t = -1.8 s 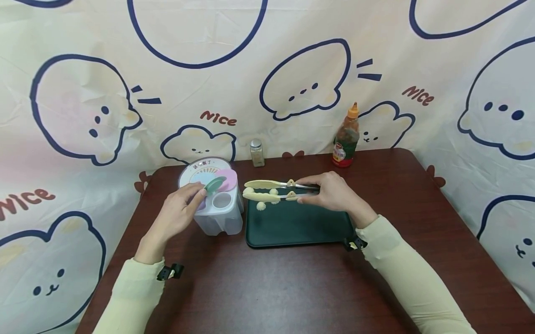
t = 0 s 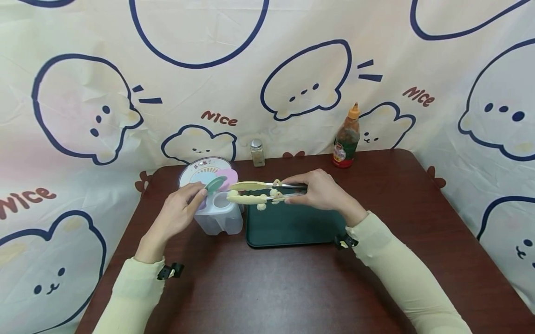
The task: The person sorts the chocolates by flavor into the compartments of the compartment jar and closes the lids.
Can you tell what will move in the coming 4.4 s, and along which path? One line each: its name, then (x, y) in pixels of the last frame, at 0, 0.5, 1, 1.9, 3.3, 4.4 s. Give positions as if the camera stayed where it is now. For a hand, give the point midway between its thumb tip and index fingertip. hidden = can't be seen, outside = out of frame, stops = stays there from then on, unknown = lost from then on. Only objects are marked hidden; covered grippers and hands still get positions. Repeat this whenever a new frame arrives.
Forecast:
metal tongs with cream tips: (271, 190) (265, 191) (268, 191) (302, 190) stops
white chocolate ball: (232, 194) (225, 195) (234, 222) stops
right hand: (278, 192) (270, 194) (274, 193) (306, 193) stops

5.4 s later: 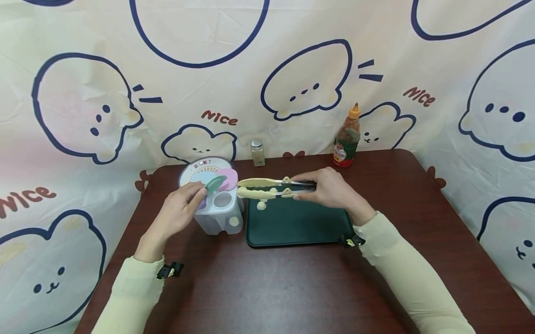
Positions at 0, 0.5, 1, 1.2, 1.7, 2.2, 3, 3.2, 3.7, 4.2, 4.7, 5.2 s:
metal tongs with cream tips: (281, 187) (268, 188) (263, 191) (266, 191) (292, 183) (301, 187) (301, 190) (301, 190) (303, 190) (301, 187) (291, 185) (275, 187)
white chocolate ball: (242, 190) (227, 192) (228, 214) (229, 223) stops
white chocolate ball: (273, 190) (273, 190) (273, 190) (273, 190) (273, 190) (273, 190) (273, 191) (272, 192) (273, 191) (267, 188) (251, 186) (233, 189)
right hand: (287, 189) (273, 191) (268, 193) (271, 191) (295, 185) (304, 190) (303, 192) (303, 192) (305, 192) (305, 190) (297, 189) (281, 189)

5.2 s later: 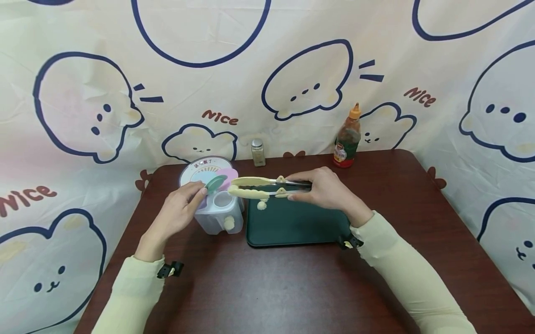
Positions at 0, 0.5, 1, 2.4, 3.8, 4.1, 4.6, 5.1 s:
metal tongs with cream tips: (276, 186) (264, 191) (264, 192) (293, 191) (295, 192) (296, 190) (288, 187) (276, 188)
white chocolate ball: (233, 188) (222, 196) (238, 223) stops
white chocolate ball: (264, 199) (264, 199) (264, 199) (264, 199) (266, 193) (263, 190) (250, 188) (236, 190)
right hand: (282, 189) (270, 193) (270, 193) (295, 194) (298, 194) (299, 192) (294, 190) (282, 191)

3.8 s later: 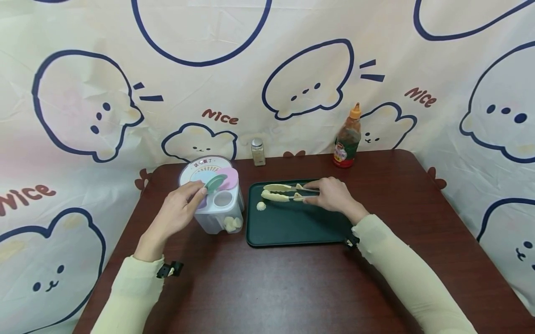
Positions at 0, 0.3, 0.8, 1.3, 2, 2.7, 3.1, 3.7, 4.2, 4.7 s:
metal tongs with cream tips: (295, 192) (297, 190) (288, 187) (276, 187) (263, 192) (277, 185) (289, 189) (290, 199) stops
white chocolate ball: (266, 193) (263, 190) (250, 188) (236, 189) (224, 194) (229, 218) stops
right hand: (298, 194) (300, 192) (294, 190) (282, 190) (269, 194) (281, 187) (292, 191) (291, 201) (291, 202) (294, 199)

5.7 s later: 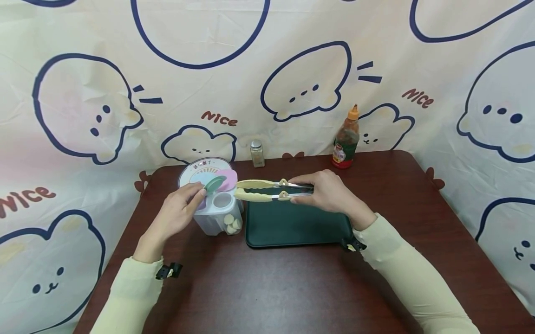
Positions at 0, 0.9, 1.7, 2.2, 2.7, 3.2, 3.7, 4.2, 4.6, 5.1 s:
metal tongs with cream tips: (278, 189) (261, 191) (276, 188) (295, 186) (310, 183) (327, 180) (343, 181) (359, 183) (369, 185) (375, 192)
mint green compartment lid: (215, 184) (215, 183) (216, 187) (220, 193) (222, 199) stops
white chocolate ball: (239, 192) (223, 194) hidden hidden hidden hidden hidden hidden hidden hidden
left hand: (201, 190) (200, 190) (203, 193) (207, 198) (210, 205) (213, 205) (215, 202) stops
right hand: (284, 192) (267, 193) (281, 190) (300, 188) (315, 187) (330, 185) (346, 186) (362, 188) (371, 191) (377, 197)

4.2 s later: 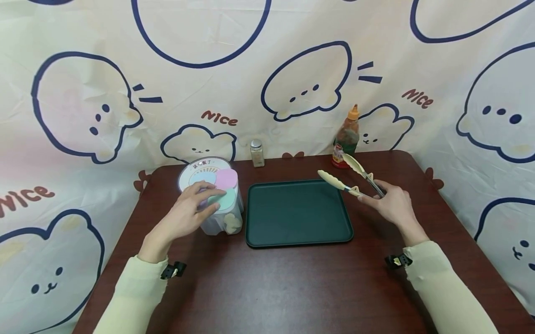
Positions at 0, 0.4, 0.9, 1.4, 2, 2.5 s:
metal tongs with cream tips: (359, 183) (369, 185) (375, 192) (375, 194) (375, 200) (375, 201)
right hand: (362, 187) (371, 191) (376, 197) (376, 202) (376, 207) (377, 206)

